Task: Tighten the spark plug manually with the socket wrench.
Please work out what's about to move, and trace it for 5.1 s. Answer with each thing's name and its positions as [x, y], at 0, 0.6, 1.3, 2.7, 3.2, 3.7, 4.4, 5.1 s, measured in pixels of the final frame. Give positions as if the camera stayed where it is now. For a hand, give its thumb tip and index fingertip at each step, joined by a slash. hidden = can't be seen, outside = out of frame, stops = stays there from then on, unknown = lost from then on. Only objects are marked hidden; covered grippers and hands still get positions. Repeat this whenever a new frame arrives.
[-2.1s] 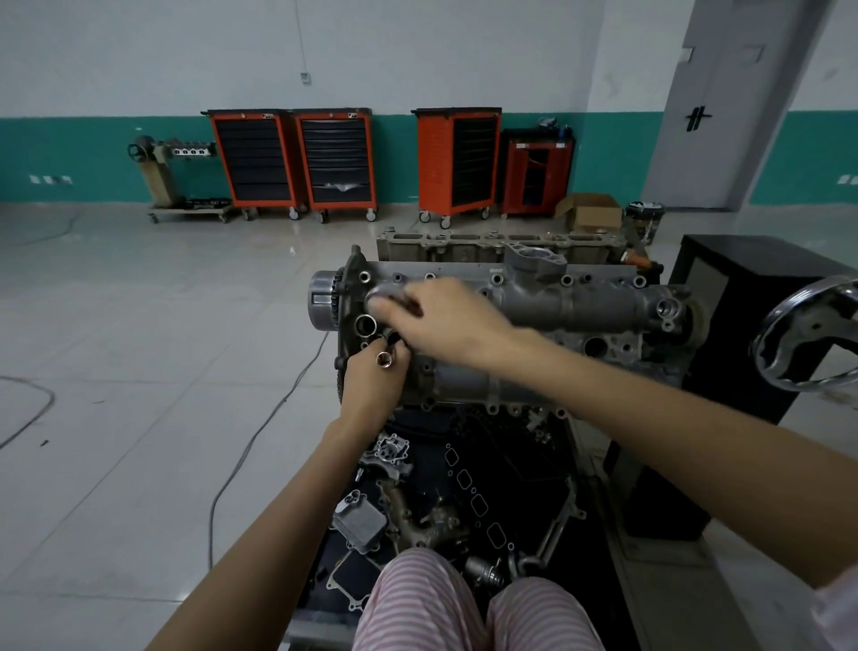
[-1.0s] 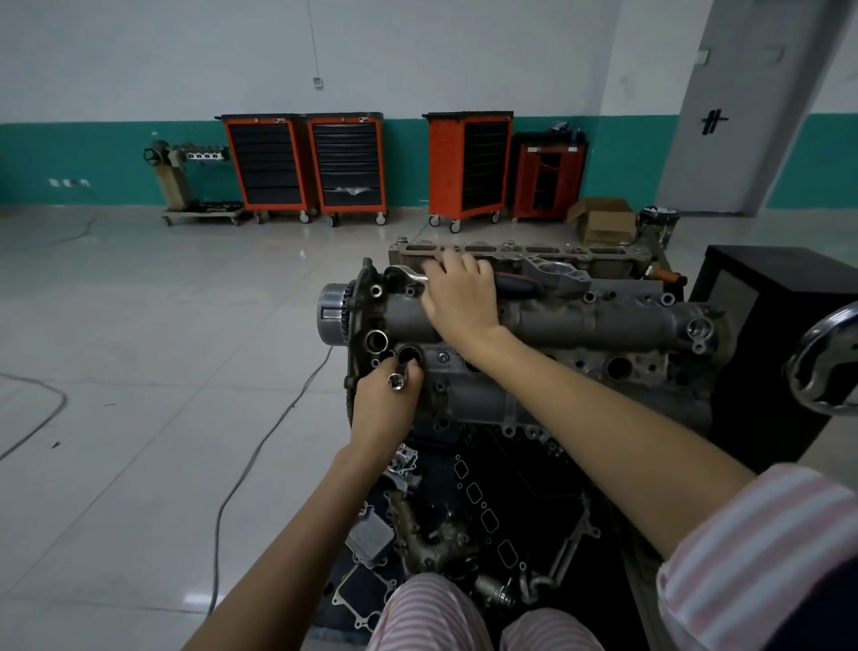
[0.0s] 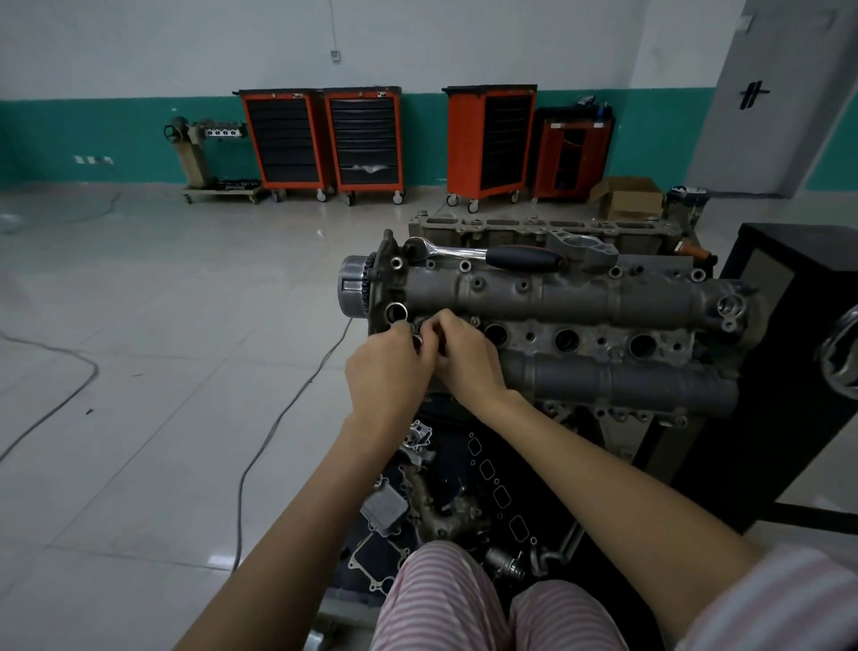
left hand: [422, 318]/[404, 350] [435, 333]/[410, 336] [434, 326]/[409, 356] [437, 341]/[421, 329] [430, 350]/[419, 309] [423, 352]/[424, 331] [430, 356]/[419, 338] [425, 345]/[408, 349]
right hand: [422, 339]/[428, 331] [431, 342]/[431, 337] [430, 341]/[430, 340] [430, 345]/[425, 329] [433, 346]/[424, 329] [426, 351]/[434, 344] [427, 356]/[417, 325] [428, 353]/[417, 318]

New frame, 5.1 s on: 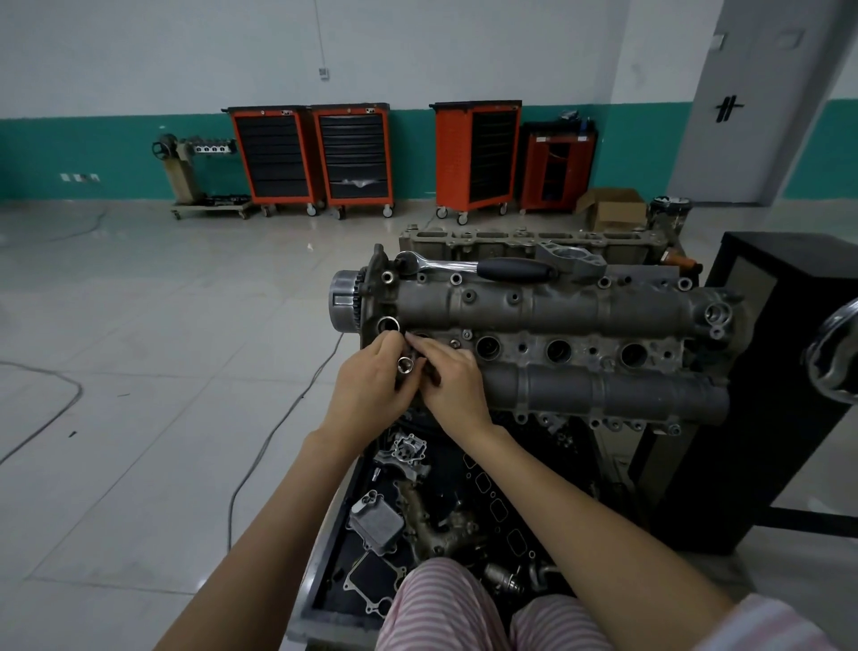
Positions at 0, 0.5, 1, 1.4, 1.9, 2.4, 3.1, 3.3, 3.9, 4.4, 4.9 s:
right hand: [421, 366]/[409, 331] [417, 355]/[416, 350] [418, 361]/[412, 344] [419, 362]/[410, 330] [422, 357]/[418, 347] [421, 361]/[407, 332] [424, 365]/[411, 326] [425, 362]/[416, 338] [422, 362]/[410, 335] [418, 368]/[411, 331] [422, 358]/[416, 346]

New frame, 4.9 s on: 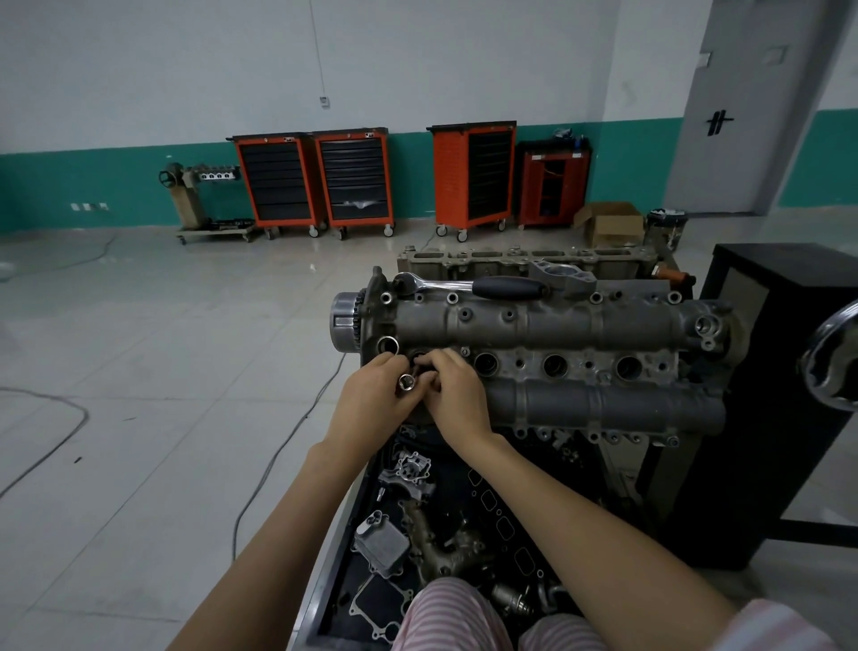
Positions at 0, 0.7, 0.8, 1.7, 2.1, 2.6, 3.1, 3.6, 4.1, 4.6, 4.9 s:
right hand: [422, 376]/[415, 364] [420, 376]/[417, 367] [418, 374]/[417, 365] [418, 381]/[406, 349] [422, 374]/[426, 368] [417, 378]/[407, 357] [416, 380]/[412, 347] [425, 376]/[424, 371] [422, 375]/[414, 361] [418, 379]/[413, 342] [419, 375]/[412, 357]

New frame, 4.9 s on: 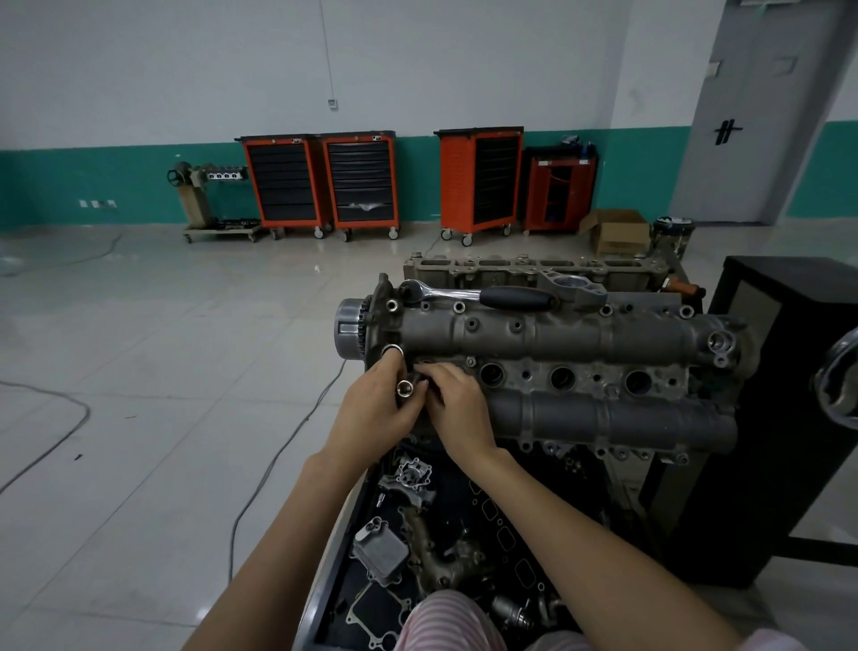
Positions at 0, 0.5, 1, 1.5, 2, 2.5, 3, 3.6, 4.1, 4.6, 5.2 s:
long chrome socket wrench: [406, 388] [403, 393] [394, 388] [383, 380] [361, 372] [358, 375] [394, 385] [393, 388] [385, 406] [381, 400] [399, 412]
left hand: [423, 382]/[403, 387] [419, 379]/[400, 390] [414, 366]/[392, 393] [392, 353]/[384, 383] [368, 344]/[357, 380] [353, 346]/[346, 390] [409, 343]/[387, 383] [415, 344]/[388, 388] [416, 368]/[387, 395] [406, 362]/[392, 381] [419, 368]/[397, 399]
right hand: [423, 384]/[416, 366] [420, 388]/[417, 353] [419, 378]/[434, 348] [427, 383]/[433, 356] [432, 383]/[433, 356] [412, 389]/[418, 364] [413, 368]/[424, 365] [411, 372]/[425, 369] [413, 376]/[424, 369] [409, 375]/[434, 360] [418, 369]/[426, 350]

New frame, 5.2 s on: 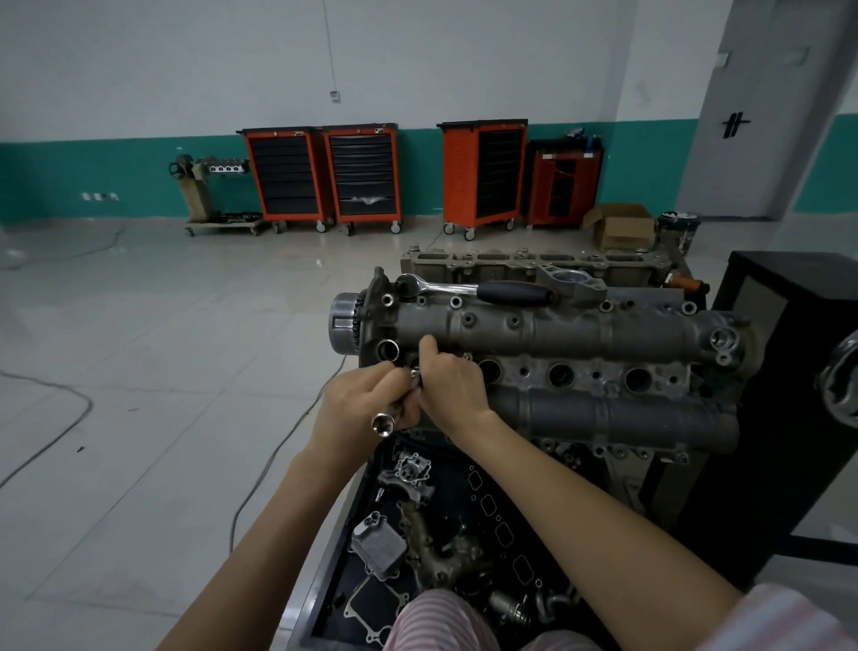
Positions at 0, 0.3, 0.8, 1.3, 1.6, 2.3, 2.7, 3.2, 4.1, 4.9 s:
long chrome socket wrench: [393, 409] [396, 399] [410, 397] [408, 391] [402, 392] [397, 393] [396, 396] [399, 394] [396, 391] [405, 381]
left hand: [412, 365]/[389, 396] [421, 354]/[395, 384] [429, 380]/[399, 389] [429, 378]/[395, 398] [413, 383]/[395, 396] [412, 383]/[395, 396] [419, 371]/[396, 396] [420, 377]/[397, 393] [418, 368]/[388, 396] [426, 362]/[392, 409]
right hand: [414, 365]/[422, 346] [413, 365]/[427, 352] [418, 363]/[426, 358] [418, 369]/[425, 360] [408, 378]/[416, 350] [410, 384]/[414, 361] [415, 375]/[415, 359] [415, 381]/[411, 364] [414, 381]/[428, 376] [409, 357]/[428, 376]

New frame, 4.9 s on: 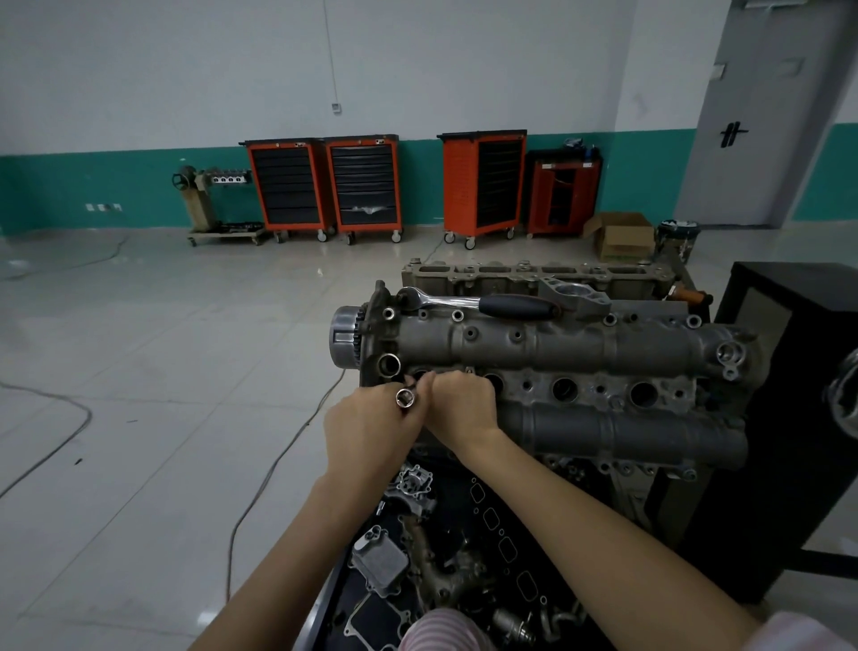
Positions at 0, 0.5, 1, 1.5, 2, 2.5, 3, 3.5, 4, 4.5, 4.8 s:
left hand: [428, 377]/[394, 426] [434, 378]/[409, 430] [429, 391]/[406, 412] [420, 401]/[401, 407] [421, 397]/[401, 407] [421, 390]/[398, 414] [422, 388]/[400, 418] [422, 383]/[407, 411] [421, 381]/[403, 408] [431, 393]/[407, 405] [424, 386]/[400, 405]
right hand: [410, 371]/[430, 390] [416, 372]/[429, 380] [421, 378]/[430, 382] [421, 383]/[430, 385] [423, 391]/[436, 391] [423, 408]/[439, 406] [420, 388]/[436, 391] [419, 398]/[438, 402] [424, 412]/[437, 409] [420, 388]/[431, 389] [420, 384]/[431, 378]

